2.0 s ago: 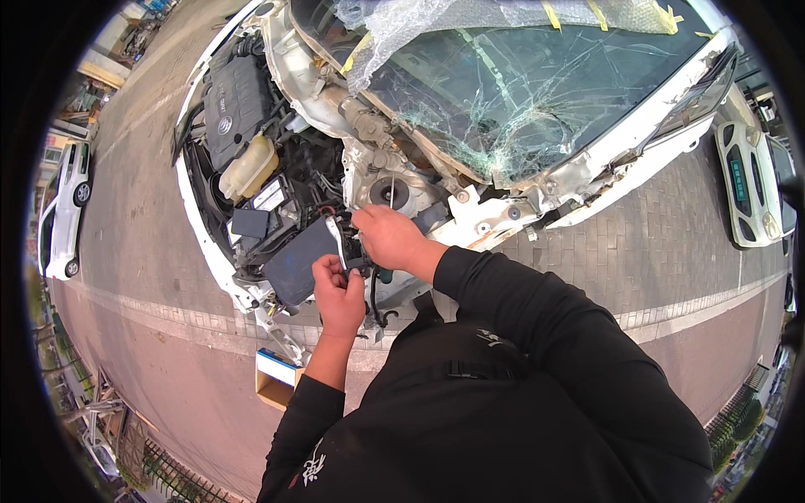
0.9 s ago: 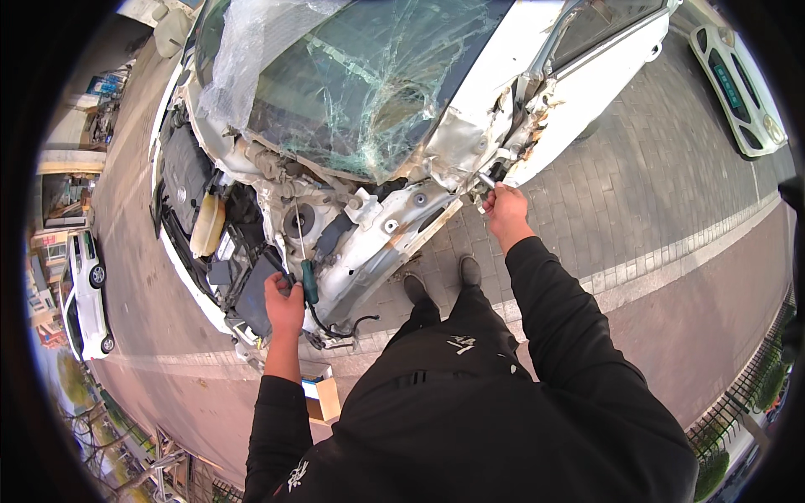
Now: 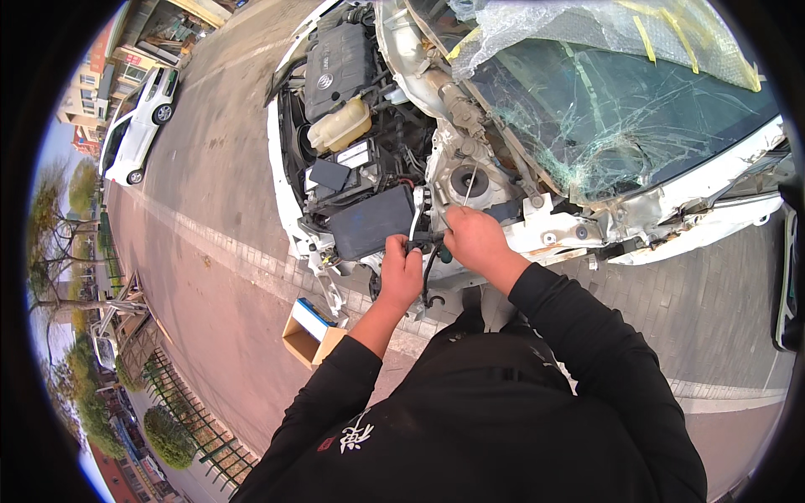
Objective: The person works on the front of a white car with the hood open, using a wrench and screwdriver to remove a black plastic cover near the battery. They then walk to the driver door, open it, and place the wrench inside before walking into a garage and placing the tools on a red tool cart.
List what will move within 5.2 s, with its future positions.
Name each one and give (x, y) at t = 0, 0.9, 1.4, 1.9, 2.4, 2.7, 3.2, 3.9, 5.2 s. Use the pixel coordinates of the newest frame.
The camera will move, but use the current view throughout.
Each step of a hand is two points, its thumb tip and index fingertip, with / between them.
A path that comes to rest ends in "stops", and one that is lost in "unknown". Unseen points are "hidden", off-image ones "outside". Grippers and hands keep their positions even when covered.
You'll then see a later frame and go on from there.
chrome ratchet wrench with black grip: (414, 224) (411, 252) (494, 313) (561, 348) (575, 300) (567, 283) (577, 262) (573, 261) (512, 317)
long metal socket: hidden (450, 195) (516, 315) (579, 347) (577, 292) (575, 269) (593, 252) (591, 249) hidden
green-handled screwdriver: (453, 234) (453, 234) (453, 234) (453, 234) hidden hidden hidden hidden (464, 219)
left hand: (414, 250)/(406, 244) (408, 278)/(410, 272) (475, 333)/(473, 322) (549, 358)/(544, 355) (563, 308)/(560, 303) (559, 291)/(558, 284) (564, 268)/(559, 262) (558, 269)/(553, 263) (453, 203)/(444, 200)
right hand: (450, 233)/(457, 224) (457, 208)/(445, 180) (526, 314)/(522, 309) (584, 341)/(583, 345) (594, 282)/(587, 285) (581, 274)/(572, 274) (593, 258)/(586, 256) (589, 253)/(584, 253) (514, 279)/(507, 291)

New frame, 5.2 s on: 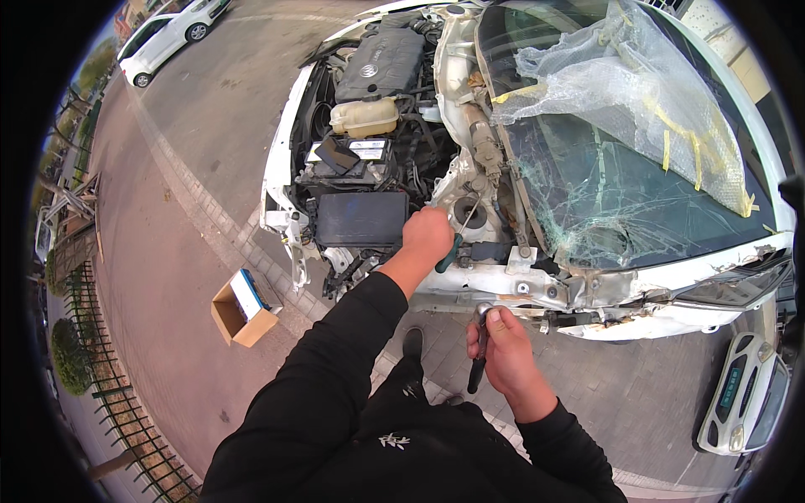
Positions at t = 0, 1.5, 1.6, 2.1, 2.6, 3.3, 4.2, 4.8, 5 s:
chrome ratchet wrench with black grip: (481, 345) (493, 345) (503, 339) (625, 420) (667, 440) (739, 356) (750, 392) (711, 447) (702, 419)
white car front door: (679, 314) (679, 314) (679, 314) (679, 314) (679, 314) (650, 270) (648, 384) (616, 459) (615, 451)
left hand: (446, 227)/(438, 222) (471, 354)/(467, 338) (496, 375)/(499, 361) (604, 395)/(598, 388) (687, 371)/(684, 364) (698, 337)/(689, 333) (677, 430)/(674, 427) (649, 477)/(636, 474) (654, 483)/(633, 486)
right hand: (493, 309)/(481, 319) (495, 318)/(488, 321) (501, 326)/(494, 327) (638, 409)/(630, 409) (667, 437)/(665, 438) (739, 352)/(734, 356) (750, 404)/(746, 402) (714, 447)/(707, 453) (706, 425)/(697, 430)

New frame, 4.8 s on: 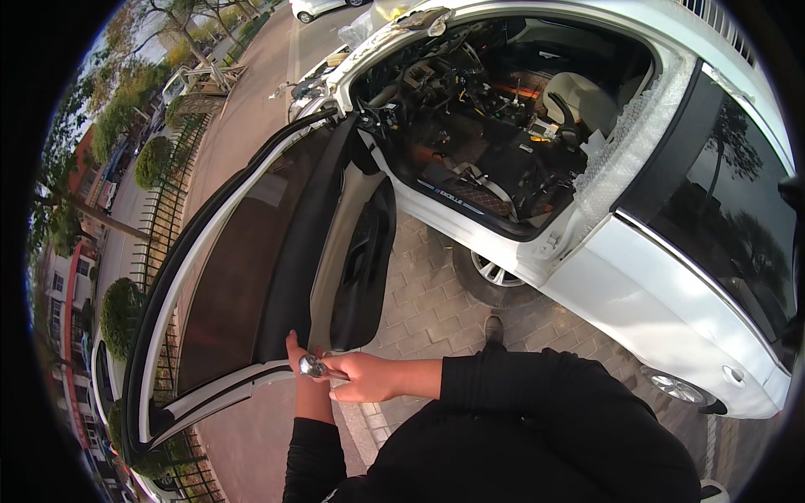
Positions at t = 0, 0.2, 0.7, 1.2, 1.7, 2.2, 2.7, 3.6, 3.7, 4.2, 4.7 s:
chrome ratchet wrench with black grip: (324, 370) (372, 319) (447, 268) (459, 260) (457, 268) (462, 254) (466, 253) (477, 211) (482, 209) (489, 199) (565, 184)
white car front door: (289, 258) (300, 254) (291, 252) (283, 254) (275, 256) (301, 217) (302, 220) (309, 206) (308, 208) (301, 209) (301, 207)
beige seat belt strap: (483, 180) (483, 180) (483, 180) (483, 180) (483, 180) (483, 180) (483, 180) (483, 180) (483, 180) (482, 177) (524, 183)
left hand: (290, 338)/(301, 341) (277, 335)/(287, 349) (247, 354)/(263, 371) (234, 354)/(260, 380) (224, 355)/(249, 381) (282, 255)/(274, 238) (298, 249)/(302, 223) (310, 217)/(311, 191) (310, 217)/(310, 192) stops
right hand: (334, 391)/(313, 371) (371, 341)/(356, 331) (440, 273)/(435, 277) (455, 265)/(449, 269) (447, 272)/(444, 278) (452, 259)/(449, 264) (457, 257)/(454, 262) (480, 214)/(481, 217) (486, 212)/(487, 213) (497, 201)/(496, 196) (555, 182)/(560, 188)

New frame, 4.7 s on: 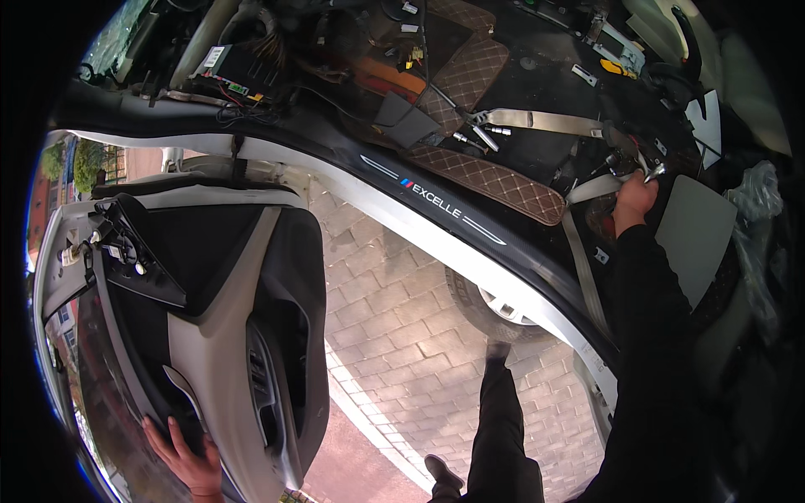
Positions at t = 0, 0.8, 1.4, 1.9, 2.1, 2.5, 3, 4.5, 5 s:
chrome ratchet wrench with black grip: (652, 175) (569, 206) (467, 345) outside outside outside outside (113, 311) (86, 240)
white car front door: (176, 346) (179, 348) (182, 351) (210, 478) stops
beige seat belt strap: (581, 157) (630, 237) (630, 237) (630, 237) hidden hidden hidden hidden hidden
right hand: (638, 168)/(639, 174) (573, 217)/(577, 216) (465, 357)/(473, 355) outside outside outside outside (111, 312)/(116, 313) (82, 240)/(85, 241)

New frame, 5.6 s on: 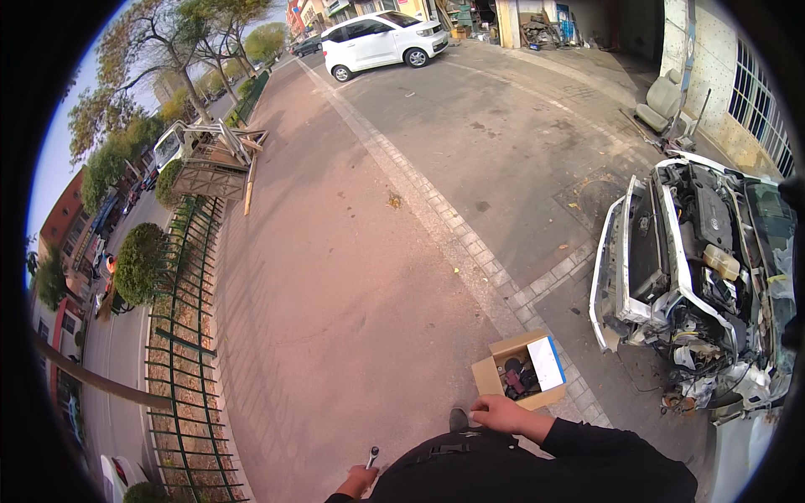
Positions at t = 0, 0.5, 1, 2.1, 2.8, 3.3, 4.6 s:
chrome ratchet wrench with black grip: (370, 462) (395, 272) (416, 149) hidden (543, 59) hidden (605, 45)
left hand: (376, 469)/(371, 476) (366, 352)/(359, 359) (416, 154)/(409, 157) (489, 97)/(485, 99) (544, 60)/(541, 62) (551, 67)/(548, 67) (606, 46)/(605, 46)
right hand: (468, 416)/(474, 414) (449, 237)/(456, 243) (490, 164)/(497, 170) (545, 74)/(547, 77) (573, 90)/(576, 96) (601, 74)/(604, 77) (626, 70)/(627, 72)

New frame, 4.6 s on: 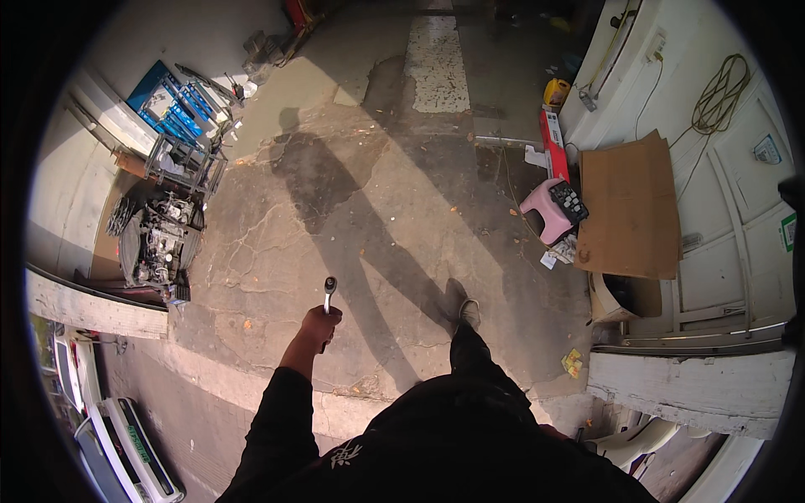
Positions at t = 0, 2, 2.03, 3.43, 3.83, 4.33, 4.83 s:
chrome ratchet wrench with black grip: (327, 304) outside outside hidden outside outside outside
left hand: (338, 318)/(339, 319) outside outside outside outside outside outside
right hand: (523, 440)/(527, 438) outside outside outside outside outside outside

